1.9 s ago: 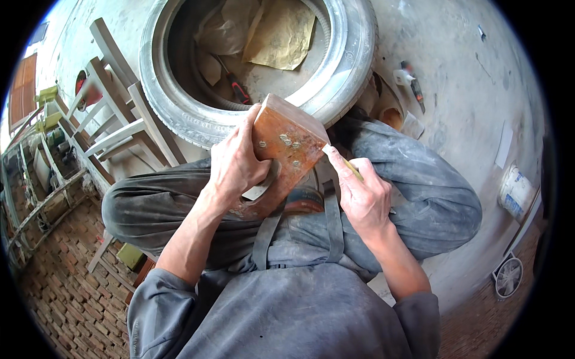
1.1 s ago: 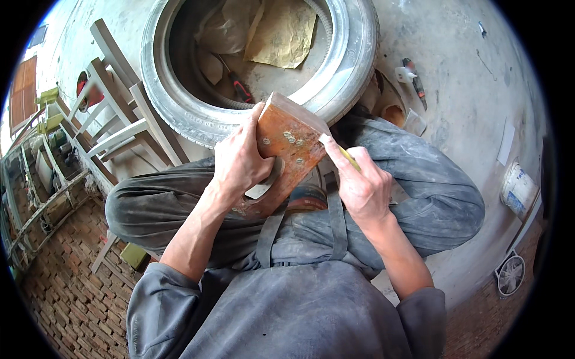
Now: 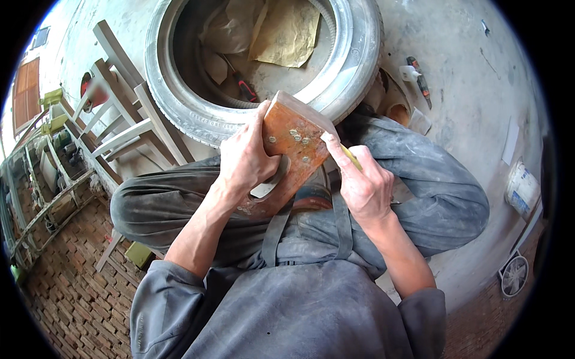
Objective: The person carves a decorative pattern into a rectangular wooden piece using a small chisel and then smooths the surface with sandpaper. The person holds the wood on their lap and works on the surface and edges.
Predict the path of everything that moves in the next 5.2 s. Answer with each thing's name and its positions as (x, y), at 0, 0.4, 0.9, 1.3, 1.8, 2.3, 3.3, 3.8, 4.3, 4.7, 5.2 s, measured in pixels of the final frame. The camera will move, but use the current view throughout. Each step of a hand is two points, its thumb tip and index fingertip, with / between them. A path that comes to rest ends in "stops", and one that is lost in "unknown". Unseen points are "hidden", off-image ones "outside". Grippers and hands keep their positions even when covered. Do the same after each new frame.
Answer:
small yellow-handled chisel: (349, 156) (356, 160) (357, 160) (341, 149) (346, 152) (349, 154) (344, 152) (342, 149) (332, 140) (344, 149) (336, 140)
right hand: (350, 162)/(333, 137) (353, 165)/(336, 140) (355, 164)/(336, 142) (344, 157)/(323, 132) (345, 159)/(325, 133) (347, 161)/(327, 134) (342, 159)/(320, 130) (339, 157)/(317, 128) (337, 151)/(313, 123) (342, 155)/(322, 129) (339, 150)/(317, 124)

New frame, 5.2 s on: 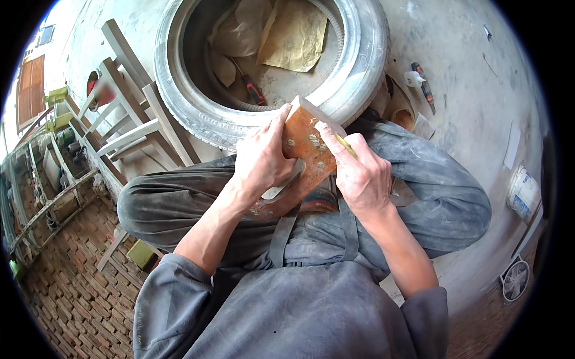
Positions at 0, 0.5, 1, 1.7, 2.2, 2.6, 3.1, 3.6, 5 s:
small yellow-handled chisel: (343, 144) (355, 158) (345, 149) (361, 164) (353, 157) (362, 166) (371, 169) (372, 169) (365, 142)
left hand: (292, 159)/(285, 104) (290, 157)/(286, 105) (289, 155)/(287, 104) (287, 152)/(288, 103) (287, 152)/(288, 105) (288, 153)/(287, 104) (288, 153)/(286, 103) (289, 152)/(287, 103) (292, 142)/(287, 100)
right hand: (346, 153)/(326, 127) (352, 165)/(333, 138) (350, 160)/(330, 134) (357, 169)/(338, 144) (357, 167)/(338, 142) (363, 172)/(345, 147) (365, 171)/(352, 148) (366, 169)/(353, 147) (340, 139)/(355, 145)

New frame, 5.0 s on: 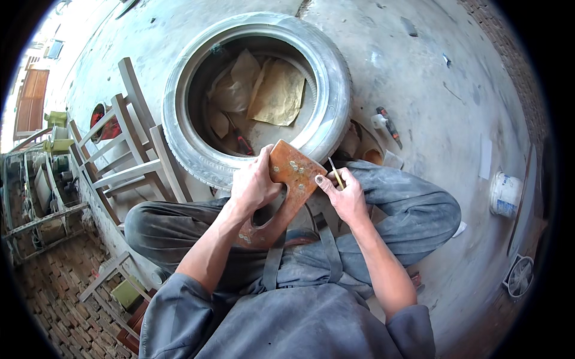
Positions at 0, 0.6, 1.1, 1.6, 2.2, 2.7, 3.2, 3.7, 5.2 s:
wooden tissue box with floral inlay: (286, 190) (274, 186) (267, 172) (283, 168) (278, 172) (268, 165) (284, 169) (293, 143) (298, 139)
small yellow-handled chisel: (337, 175) (333, 180) (318, 190) (312, 172) (305, 149) (297, 148) (268, 225) (253, 201) (249, 197)
left hand: (277, 180)/(272, 146) (295, 175)/(308, 161) (249, 147)/(237, 107) (272, 130)/(284, 102) (267, 138)/(243, 105) (231, 200)/(251, 195) (233, 205)/(260, 185) (240, 181)/(249, 171) (240, 180)/(251, 172)
right hand: (315, 174)/(329, 180) (312, 181)/(317, 167) (296, 194)/(309, 186) (306, 235)/(276, 223) (280, 160)/(305, 132) (278, 158)/(296, 128) (285, 236)/(261, 221) (274, 213)/(246, 198) (270, 212)/(249, 196)

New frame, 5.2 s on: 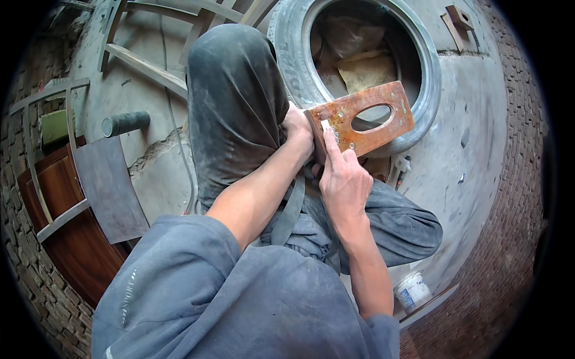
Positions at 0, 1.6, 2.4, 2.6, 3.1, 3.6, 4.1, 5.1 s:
small yellow-handled chisel: (327, 130) (321, 128) (322, 122) (328, 139) (327, 126) (323, 126) (323, 117) (329, 116)
left hand: (285, 101)/(296, 103) (288, 103)/(304, 108) (286, 100)/(307, 111) (284, 99)/(303, 108) (285, 97)/(297, 105) (287, 98)/(300, 103) (284, 101)/(298, 109) (282, 98)/(300, 101)
right hand: (332, 158)/(329, 129) (331, 159)/(323, 129) (331, 150)/(324, 120) (332, 165)/(327, 138) (332, 151)/(327, 126) (330, 156)/(325, 127) (330, 145)/(326, 118) (332, 143)/(332, 116)

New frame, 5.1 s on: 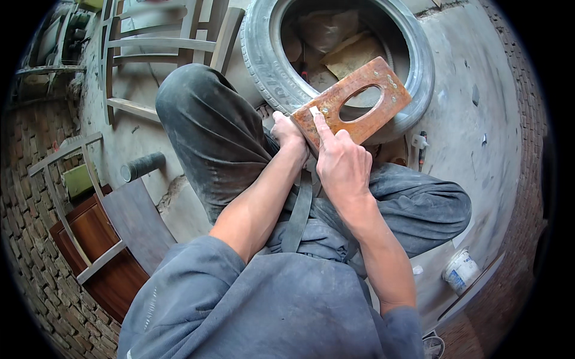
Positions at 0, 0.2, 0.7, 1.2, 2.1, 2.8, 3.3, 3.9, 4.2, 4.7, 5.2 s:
small yellow-handled chisel: (316, 115) (318, 117) (321, 128) (338, 155) (339, 122) (340, 129) (340, 131) (337, 125) (337, 121) (340, 133) (340, 127)
right hand: (327, 141)/(319, 115) (327, 146)/(322, 119) (323, 138)/(334, 108) (334, 160)/(341, 127) (348, 150)/(341, 121) (345, 156)/(340, 126) (346, 158)/(341, 128) (345, 152)/(338, 122) (347, 149)/(338, 119) (348, 161)/(341, 130) (349, 153)/(342, 124)

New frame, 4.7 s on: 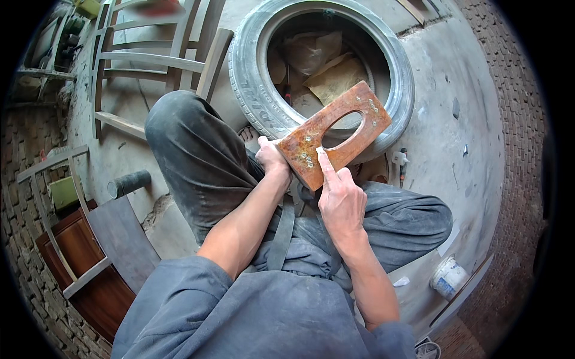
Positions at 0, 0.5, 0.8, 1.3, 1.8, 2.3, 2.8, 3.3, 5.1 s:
wooden tissue box with floral inlay: (334, 135) (333, 133) (333, 132) (331, 129) (318, 125) (307, 123) (303, 122) (309, 126) (298, 123)
small yellow-handled chisel: (322, 154) (322, 148) (343, 177) (342, 170) (359, 153) (366, 142) (367, 148) (370, 157) hidden
left hand: (259, 134)/(281, 133) (261, 132)/(278, 131) (261, 131)/(277, 127) (266, 127)/(281, 119) (263, 128)/(275, 118) (260, 124)/(279, 112) (255, 125)/(274, 112) stops
right hand: (330, 181)/(322, 152) (330, 173)/(323, 146) (338, 181)/(343, 156) (331, 176)/(344, 147) (358, 160)/(358, 137) (367, 150)/(367, 125) (365, 153)/(370, 141) (368, 169)/(375, 146) (372, 230)/(372, 222)

